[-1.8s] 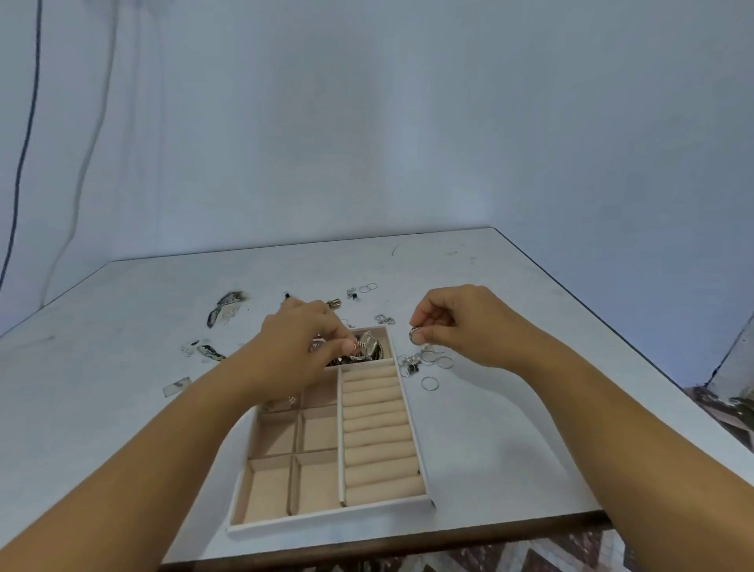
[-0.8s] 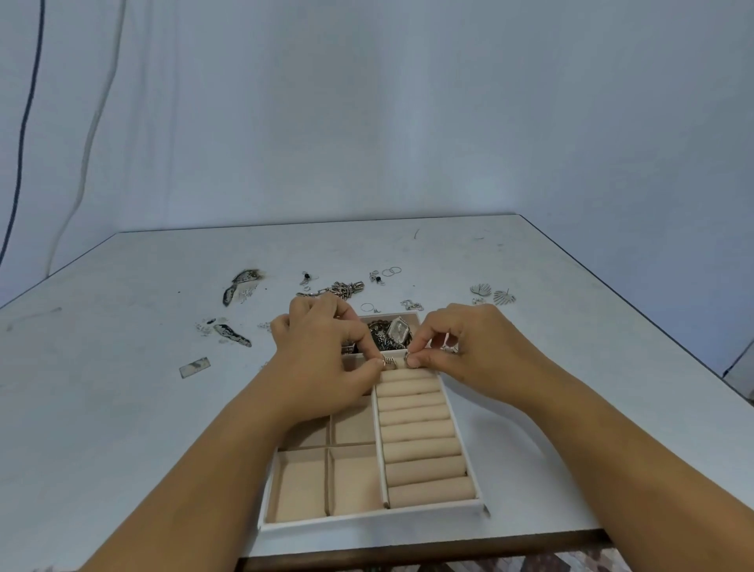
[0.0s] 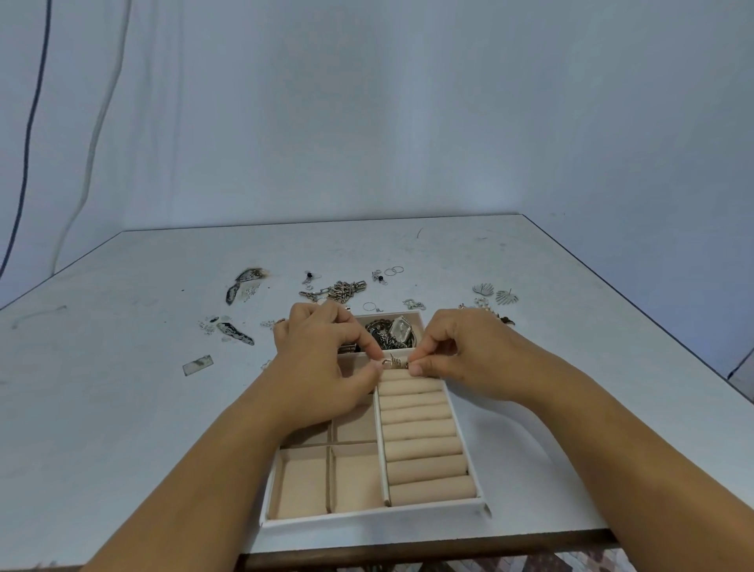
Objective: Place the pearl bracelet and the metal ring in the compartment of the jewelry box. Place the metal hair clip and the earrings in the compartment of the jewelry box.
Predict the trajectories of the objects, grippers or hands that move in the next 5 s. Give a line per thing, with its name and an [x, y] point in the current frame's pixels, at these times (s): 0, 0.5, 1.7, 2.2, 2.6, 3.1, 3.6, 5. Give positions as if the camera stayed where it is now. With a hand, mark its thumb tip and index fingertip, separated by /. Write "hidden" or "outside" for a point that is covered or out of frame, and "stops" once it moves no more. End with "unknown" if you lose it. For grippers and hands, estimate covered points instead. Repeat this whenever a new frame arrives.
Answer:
silver leaf-shaped earring: [483, 290] hidden [476, 277] [375, 274] [312, 342] [354, 365] [352, 385] [352, 385]
silver leaf-shaped earring: [505, 297] hidden [507, 295] [422, 283] [352, 335] [371, 338] [362, 351] [358, 381]
left hand: [383, 363]/[382, 356] [409, 332]/[408, 325] [473, 273]/[474, 275] [371, 280]/[371, 281] [307, 354]/[306, 360] [349, 369]/[349, 364] [333, 376]/[336, 349] [303, 265]/[305, 258]
right hand: [404, 367]/[409, 363] [466, 319]/[460, 310] [513, 286]/[512, 291] [430, 277]/[431, 279] [363, 327]/[359, 331] [386, 331]/[380, 333] [374, 343]/[369, 346] [356, 280]/[355, 279]

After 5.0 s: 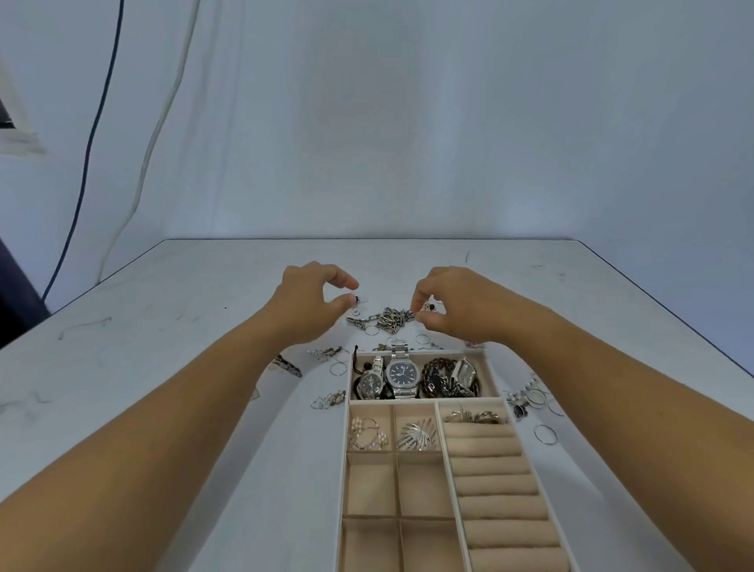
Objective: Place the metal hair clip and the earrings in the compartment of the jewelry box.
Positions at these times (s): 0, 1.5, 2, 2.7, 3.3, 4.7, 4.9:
black bead heart drop earring: [356, 302] [381, 286] [386, 298] [411, 332] [375, 480] [358, 482] [358, 482]
black bead heart drop earring: [431, 307] [431, 307] [430, 302] [447, 329] [409, 422] [374, 470] [373, 486]
left hand: [355, 292]/[358, 283] [373, 260]/[380, 264] [381, 281]/[390, 284] [401, 307]/[418, 311] [364, 426]/[383, 437] [337, 467]/[351, 440] [331, 472]/[345, 436]
right hand: [414, 311]/[411, 309] [445, 276]/[433, 280] [431, 295]/[436, 303] [464, 315]/[454, 313] [419, 417]/[408, 407] [374, 472]/[380, 462] [366, 495]/[377, 481]

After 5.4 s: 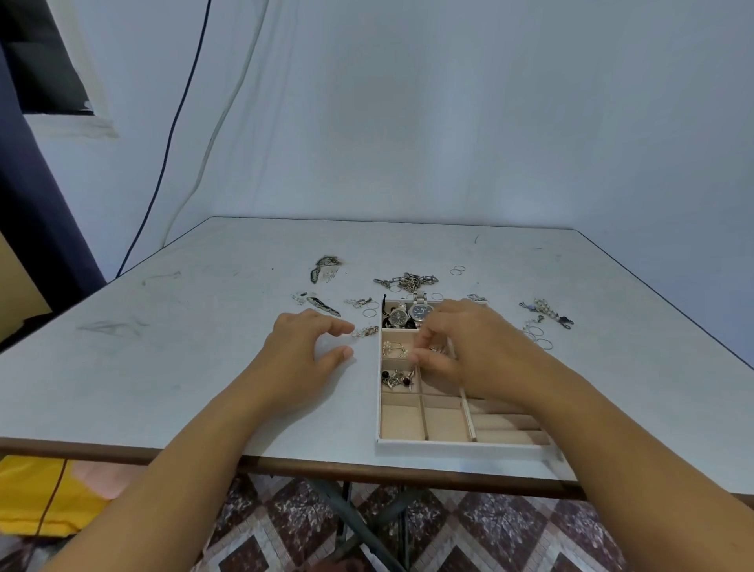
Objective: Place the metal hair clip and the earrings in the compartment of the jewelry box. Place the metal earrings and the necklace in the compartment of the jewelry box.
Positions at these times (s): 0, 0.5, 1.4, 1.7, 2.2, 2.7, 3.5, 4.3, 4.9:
metal cluster drop earring: [365, 333] [364, 321] [334, 288] [335, 289] [357, 290] [414, 328] [438, 383] stops
metal cluster drop earring: [359, 302] [359, 302] [359, 302] [354, 302] [383, 278] [441, 313] [456, 340] [431, 377] [426, 386]
left hand: [349, 343]/[354, 321] [365, 311]/[365, 316] [330, 288]/[334, 285] [329, 289]/[335, 285] [353, 287]/[358, 275] [410, 321]/[426, 312] [446, 370]/[451, 353] [403, 350]/[401, 348] [425, 277]/[423, 270]
right hand: [404, 353]/[417, 352] [407, 307]/[412, 309] [355, 302]/[353, 295] [358, 300]/[360, 297] [390, 275]/[388, 275] [451, 305]/[436, 300] [468, 341]/[463, 331] [440, 362]/[432, 354] [486, 258]/[481, 253]

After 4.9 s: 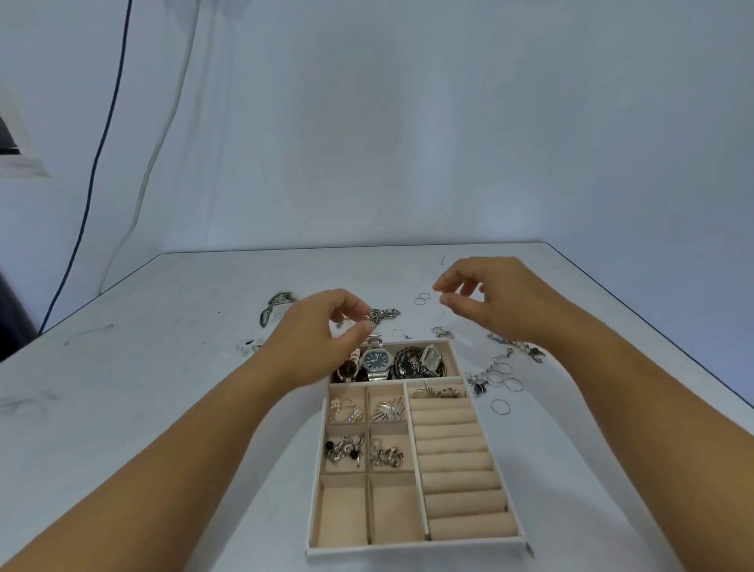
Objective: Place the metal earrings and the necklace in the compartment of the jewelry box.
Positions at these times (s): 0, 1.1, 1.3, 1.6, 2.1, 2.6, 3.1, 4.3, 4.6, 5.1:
small silver heart earring: [438, 330] [440, 324] [432, 305] [431, 308] [436, 312] [438, 313] [456, 305] [424, 297] [404, 312] [388, 436]
small silver heart earring: [444, 335] [444, 335] [444, 335] [444, 335] [444, 335] [444, 335] [444, 335] [402, 310] [366, 343] [342, 455]
left hand: [373, 322]/[372, 312] [383, 309]/[392, 306] [389, 321]/[395, 316] [364, 339]/[364, 338] [373, 334]/[375, 326] [377, 313]/[379, 314] [441, 326]/[447, 318] [396, 292]/[399, 299] [359, 327]/[366, 335] [336, 440]/[341, 451]
right hand: [440, 295]/[434, 290] [443, 314]/[430, 311] [437, 298]/[428, 295] [434, 301]/[427, 300] [441, 300]/[435, 301] [444, 300]/[437, 303] [462, 295]/[455, 294] [433, 293]/[431, 290] [418, 308]/[412, 304] [397, 442]/[393, 434]

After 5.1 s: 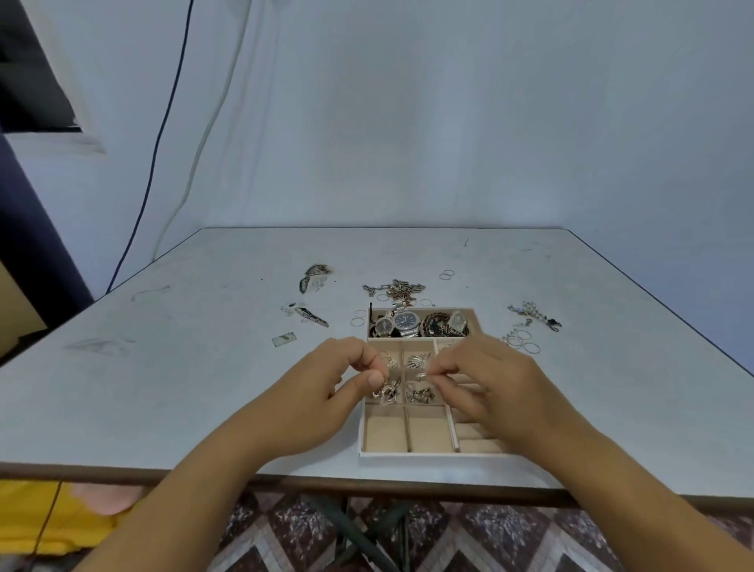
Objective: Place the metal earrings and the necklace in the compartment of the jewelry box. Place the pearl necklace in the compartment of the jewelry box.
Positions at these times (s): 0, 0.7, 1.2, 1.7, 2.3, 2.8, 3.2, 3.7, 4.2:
small silver heart earring: [423, 376] [411, 399] [393, 413] [383, 433] stops
small silver heart earring: [385, 387] [389, 445] stops
pearl bracelet with black charm: [512, 335] [512, 335] [512, 335] [512, 335] [512, 335] [512, 335] [512, 335] [506, 332] [502, 320]
silver bracelet with blue bead: [522, 311] [522, 311] [522, 311] [522, 311] [522, 311] [516, 310] [521, 309] [517, 306] [521, 286]
left hand: [384, 369]/[387, 380] [379, 412]/[392, 411] [368, 406]/[372, 387] [370, 405]/[374, 387] [468, 310]/[469, 300] [514, 307]/[511, 305] [528, 334]/[510, 324] [504, 308]/[507, 313] [496, 285]/[494, 293]
right hand: [434, 375]/[429, 371] [420, 401]/[417, 396] [399, 410]/[396, 401] [402, 429]/[395, 416] [522, 296]/[517, 290] [519, 307]/[522, 299] [527, 303]/[532, 305] [535, 303]/[534, 307] [526, 278]/[525, 284]

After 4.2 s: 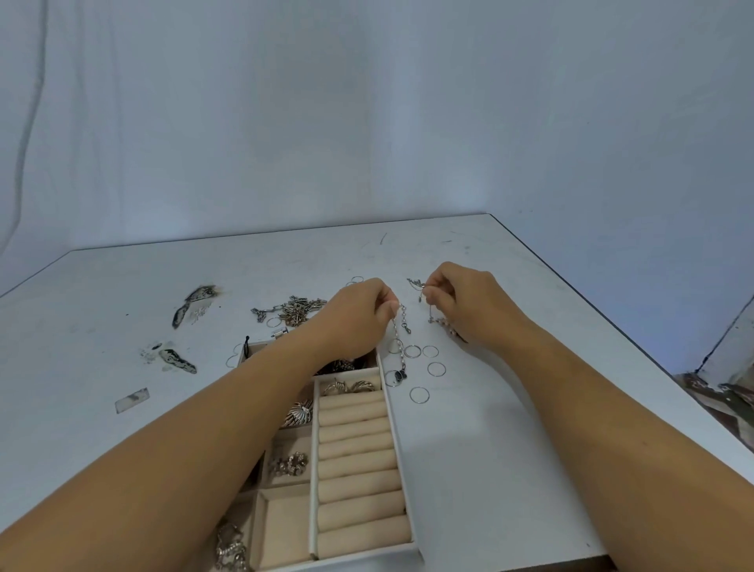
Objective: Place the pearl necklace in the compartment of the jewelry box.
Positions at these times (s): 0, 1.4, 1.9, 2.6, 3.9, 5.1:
pearl bracelet with black charm: [399, 342] [394, 346] [393, 340] [368, 295] [288, 309] [228, 548]
pearl bracelet with black charm: hidden hidden [422, 321] [406, 307] [315, 300] [220, 515]
silver bracelet with blue bead: [424, 295] [412, 316] [412, 316] [412, 316] [412, 316] hidden
left hand: [394, 298]/[395, 306] [388, 305]/[392, 314] [388, 303]/[393, 310] [366, 266]/[372, 264] [287, 269]/[290, 264] [232, 482]/[239, 478]
right hand: [427, 286]/[427, 292] [461, 324]/[461, 326] [427, 310]/[425, 313] [403, 273]/[400, 275] [315, 256]/[315, 257] [223, 405]/[220, 397]

